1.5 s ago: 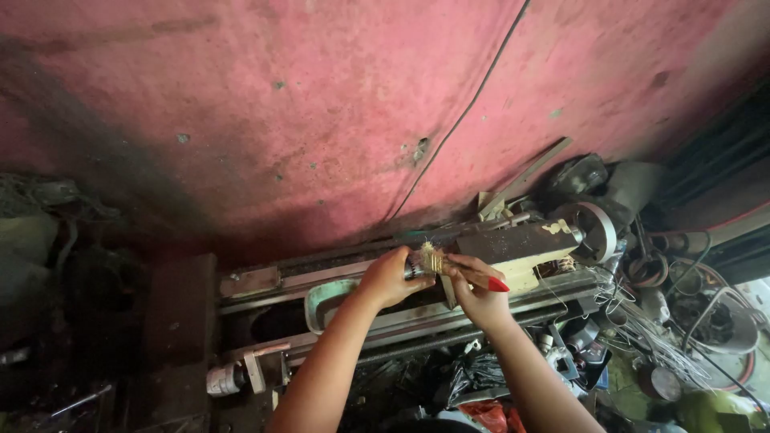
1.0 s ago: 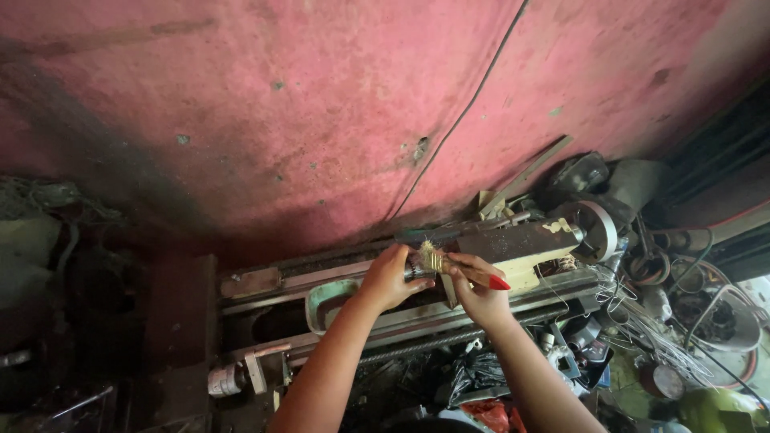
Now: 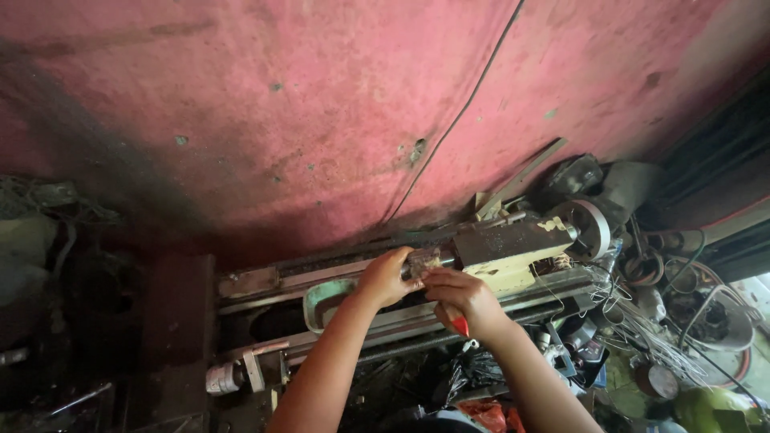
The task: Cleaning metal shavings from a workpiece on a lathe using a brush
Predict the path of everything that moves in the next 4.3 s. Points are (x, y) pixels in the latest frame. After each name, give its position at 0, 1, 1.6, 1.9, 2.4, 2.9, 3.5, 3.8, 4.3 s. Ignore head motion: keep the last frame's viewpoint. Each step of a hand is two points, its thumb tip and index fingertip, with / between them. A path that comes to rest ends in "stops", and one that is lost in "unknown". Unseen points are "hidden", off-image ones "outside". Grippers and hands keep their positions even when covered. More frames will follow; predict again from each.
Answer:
wooden paintbrush with red tip: (444, 297) (442, 296) (448, 289) (460, 271) (462, 246) (463, 244) (463, 243) (452, 252) (450, 250)
left hand: (423, 285)/(414, 252) (420, 286)/(415, 249) (426, 287)/(411, 256) (429, 286)/(411, 259) (439, 283)/(412, 267) (437, 283)/(415, 271) (435, 283)/(417, 267) (434, 282)/(417, 263) (432, 281)/(415, 257)
right hand: (434, 300)/(425, 299) (432, 300)/(424, 295) (439, 296)/(428, 291) (457, 277)/(439, 274) (451, 257)/(444, 258) (450, 259)/(442, 258) (450, 254)/(438, 254) (440, 261)/(429, 262) (438, 259)/(424, 259)

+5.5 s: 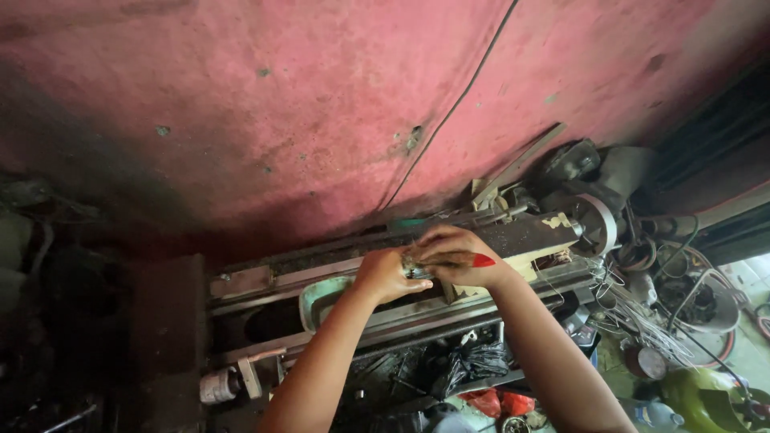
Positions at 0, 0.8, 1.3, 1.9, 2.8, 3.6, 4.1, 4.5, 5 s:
right hand: (421, 269)/(418, 262) (436, 270)/(438, 269) (439, 274)/(440, 272) (435, 273)/(435, 270) (435, 274)/(436, 272) (438, 270)/(437, 267) (439, 270)/(437, 265) (438, 275)/(440, 274) (433, 271)/(432, 268)

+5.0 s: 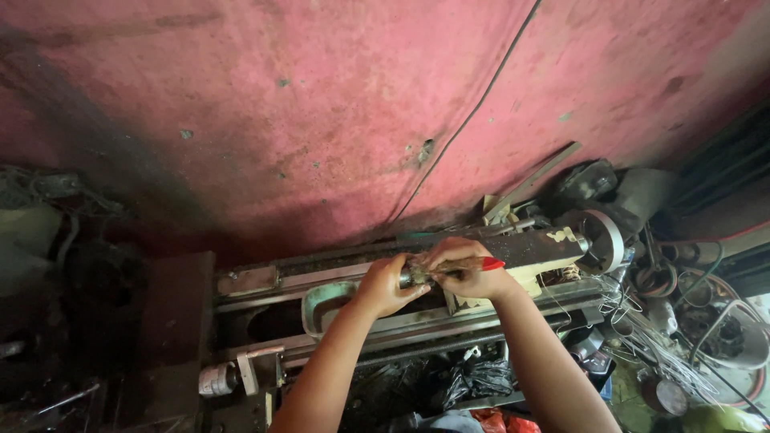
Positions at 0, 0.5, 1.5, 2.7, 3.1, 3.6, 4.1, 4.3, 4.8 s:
left hand: (427, 292)/(415, 260) (420, 281)/(416, 259) (405, 266)/(412, 260) (413, 266)/(415, 259) (427, 284)/(417, 258) (426, 288)/(417, 256) (428, 292)/(417, 262) (428, 289)/(414, 260) (438, 288)/(418, 274)
right hand: (430, 275)/(429, 272) (430, 275)/(429, 270) (441, 278)/(444, 280) (448, 270)/(449, 276) (434, 273)/(428, 267) (442, 275)/(441, 276) (440, 277)/(439, 276) (434, 278)/(431, 274) (438, 272)/(437, 271)

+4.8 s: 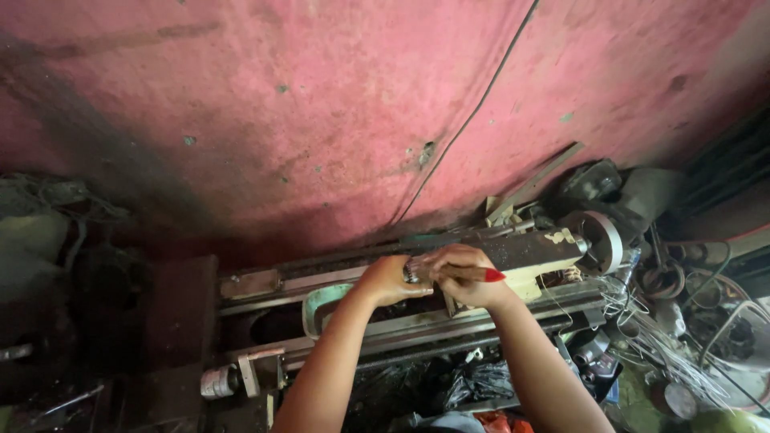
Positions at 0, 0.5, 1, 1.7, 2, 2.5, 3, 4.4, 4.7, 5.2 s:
wooden paintbrush with red tip: (458, 273) (462, 276) (464, 278) (468, 275) (453, 283) (459, 274) (457, 268) (457, 292) (438, 302) (437, 301)
left hand: (436, 292)/(418, 277) (429, 299)/(414, 271) (428, 300)/(414, 269) (428, 299)/(414, 267) (431, 298)/(418, 267) (428, 300)/(416, 267) (426, 299)/(416, 266) stops
right hand: (436, 276)/(434, 275) (436, 275)/(438, 280) (439, 279)/(441, 282) (438, 271)/(438, 270) (423, 287)/(423, 284) (429, 280)/(433, 267) (433, 268)/(436, 263) (435, 282)/(442, 274) (413, 291)/(420, 283) (414, 291)/(418, 285)

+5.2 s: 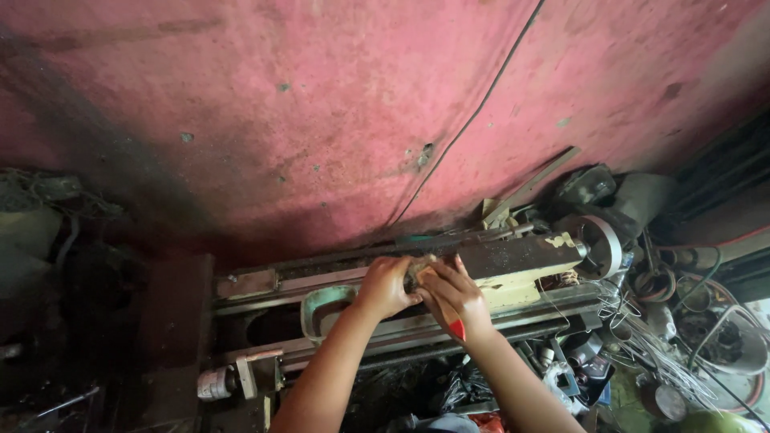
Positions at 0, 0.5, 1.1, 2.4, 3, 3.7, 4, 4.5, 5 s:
wooden paintbrush with red tip: (439, 301) (438, 300) (432, 298) (451, 301) (452, 304) (450, 291) (454, 296) (453, 289) (456, 289)
left hand: (421, 298)/(415, 266) (421, 299)/(418, 262) (422, 293)/(417, 266) (431, 298)/(419, 260) (425, 299)/(418, 262) (429, 299)/(418, 265) (431, 300)/(418, 266) (439, 296)/(415, 282) (433, 296)/(415, 277)
right hand: (415, 290)/(420, 284) (414, 287)/(419, 285) (414, 288)/(418, 287) (429, 292)/(431, 284) (429, 292)/(432, 292) (428, 280)/(428, 278) (433, 285)/(434, 283) (434, 284)/(427, 275) (434, 291)/(427, 284)

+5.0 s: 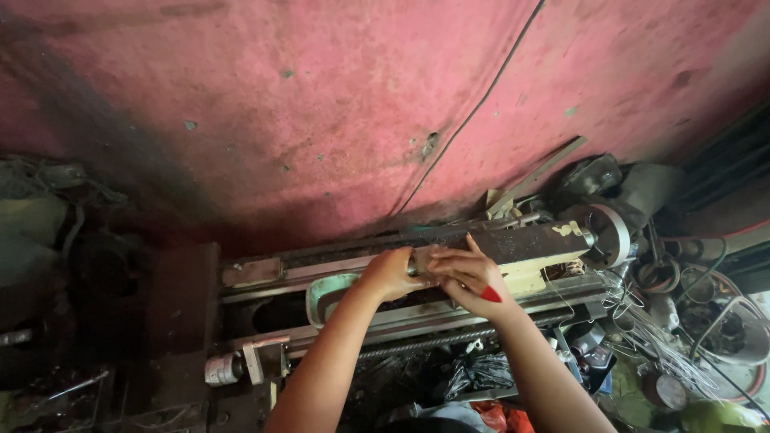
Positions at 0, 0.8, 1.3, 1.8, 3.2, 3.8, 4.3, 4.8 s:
wooden paintbrush with red tip: (461, 278) (458, 272) (459, 272) (457, 275) (465, 272) (458, 261) (467, 261) (458, 267)
left hand: (438, 285)/(419, 267) (431, 287)/(417, 258) (428, 287)/(417, 255) (429, 288)/(416, 254) (429, 287)/(417, 253) (415, 237)/(417, 243) (429, 245)/(429, 267) (427, 276)/(430, 264)
right hand: (439, 280)/(432, 274) (436, 272)/(430, 265) (436, 273)/(430, 269) (438, 275)/(431, 271) (442, 268)/(436, 265) (441, 264)/(436, 258) (444, 266)/(440, 261) (441, 269)/(435, 266)

